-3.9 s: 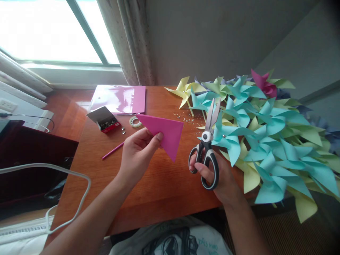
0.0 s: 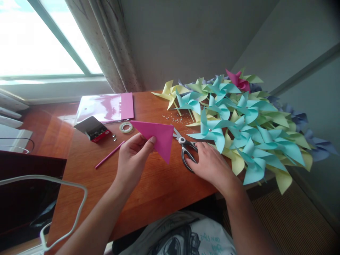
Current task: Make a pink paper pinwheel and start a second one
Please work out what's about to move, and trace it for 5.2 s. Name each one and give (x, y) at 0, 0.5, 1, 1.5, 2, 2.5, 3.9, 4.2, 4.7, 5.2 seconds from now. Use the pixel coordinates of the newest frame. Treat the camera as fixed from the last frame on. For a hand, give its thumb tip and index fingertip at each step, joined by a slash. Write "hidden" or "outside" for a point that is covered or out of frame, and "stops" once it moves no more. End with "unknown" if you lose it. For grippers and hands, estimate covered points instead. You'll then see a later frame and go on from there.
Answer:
pink paper square: (160, 137) (160, 137) (160, 137) (162, 138) (170, 140) (174, 149) (181, 146) (180, 139) (181, 151) (178, 153)
left hand: (157, 140)/(158, 141) (157, 139)/(158, 140) (157, 139)/(158, 140) (162, 141)/(162, 145) (172, 148)/(172, 145) (179, 156)/(180, 146) (163, 148)/(167, 146) (167, 148)/(170, 146) (175, 159)/(176, 148) (172, 159)/(176, 152)
right hand: (188, 157)/(194, 150) (187, 153)/(191, 147) (189, 154)/(193, 148) (184, 154)/(194, 135) (171, 155)/(181, 129) (183, 155)/(186, 135) (194, 154)/(190, 137) (207, 141)/(206, 130) (203, 129)/(200, 135) (192, 126)/(193, 132)

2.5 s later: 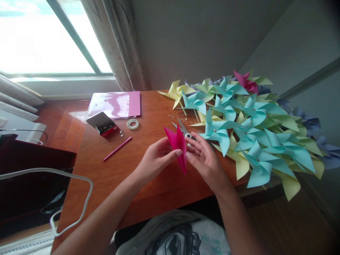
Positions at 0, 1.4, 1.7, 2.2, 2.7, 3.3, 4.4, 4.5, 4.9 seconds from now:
pink paper square: (178, 146) (185, 144) (185, 137) (185, 148) (182, 150) (183, 142) (160, 120) (158, 117) (152, 114)
left hand: (183, 153)/(184, 144) (168, 145)/(172, 143) (172, 144)/(175, 143) (179, 155)/(180, 146) (177, 155)/(181, 149) (178, 160)/(180, 153) (166, 139)/(165, 134) (165, 138)/(164, 135) (162, 135)/(159, 139)
right hand: (187, 153)/(191, 133) (198, 153)/(195, 135) (212, 140)/(211, 129) (208, 128)/(205, 134) (197, 125)/(198, 131) (206, 113)/(198, 121) (193, 155)/(197, 146) (192, 156)/(198, 149) (193, 157)/(196, 153)

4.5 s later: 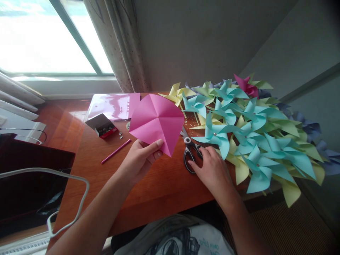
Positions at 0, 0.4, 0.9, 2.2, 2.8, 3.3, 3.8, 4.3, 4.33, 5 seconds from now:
pink paper square: (158, 120) (152, 117) (146, 115) (147, 117) (154, 121) stops
black and white scissors: (188, 141) (185, 144) (209, 145) (184, 169) (182, 167) stops
left hand: (164, 142)/(163, 139) (162, 139)/(159, 142) (161, 139)/(160, 141) (161, 138)/(161, 139) (166, 143)/(164, 145) stops
right hand: (191, 160)/(197, 152) (192, 161)/(196, 156) (206, 169)/(199, 167) (189, 189)/(187, 192) (187, 189)/(185, 191) (186, 188)/(185, 190) stops

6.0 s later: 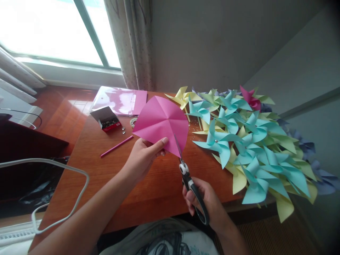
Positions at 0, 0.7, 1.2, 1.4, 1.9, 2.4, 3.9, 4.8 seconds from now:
left hand: (168, 140)/(165, 144) (171, 142)/(168, 147) (171, 143)/(168, 148) (172, 144)/(169, 148) (172, 143)/(168, 148) (173, 144)/(169, 149) (174, 145)/(169, 153) (175, 146)/(170, 153)
right hand: (185, 191)/(185, 196) (185, 187)/(184, 194) (185, 189)/(184, 193) (185, 187)/(183, 192) (184, 185)/(183, 191) (185, 184)/(184, 191) (183, 182)/(183, 189) (183, 182)/(182, 188)

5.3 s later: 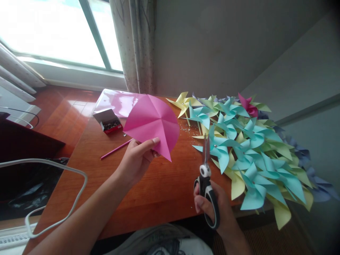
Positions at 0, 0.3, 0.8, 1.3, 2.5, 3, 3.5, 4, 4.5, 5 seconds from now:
pink paper square: (157, 122) (173, 144) (179, 147) (169, 140) (170, 140) (175, 141) (165, 128) (165, 127) (171, 132) (170, 134)
black and white scissors: (205, 171) (227, 146) (220, 141) (205, 141) (202, 143) (209, 143) (199, 154) (187, 177) stops
left hand: (161, 139)/(158, 137) (166, 153)/(167, 152) (162, 135)/(172, 148) (177, 152)/(173, 148) (177, 152)/(173, 148) (182, 156)/(176, 155) (170, 144)/(167, 148) (169, 144)/(167, 147) (175, 149)/(171, 153) (176, 150)/(173, 156)
right hand: (192, 199)/(197, 197) (209, 162)/(211, 162) (199, 154)/(203, 154) (186, 150)/(191, 151) (186, 153)/(190, 153) (191, 150)/(195, 153) (195, 174)/(192, 176) (188, 201)/(188, 204) (188, 200)/(186, 200) (189, 199)/(186, 200)

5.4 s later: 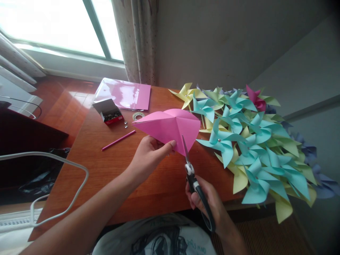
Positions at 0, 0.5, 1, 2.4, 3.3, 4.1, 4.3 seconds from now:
right hand: (191, 193)/(188, 193) (191, 191)/(188, 192) (191, 192)/(187, 193) (189, 192)/(190, 194) (188, 190)/(191, 196) (190, 186)/(189, 190) (189, 184)/(188, 189)

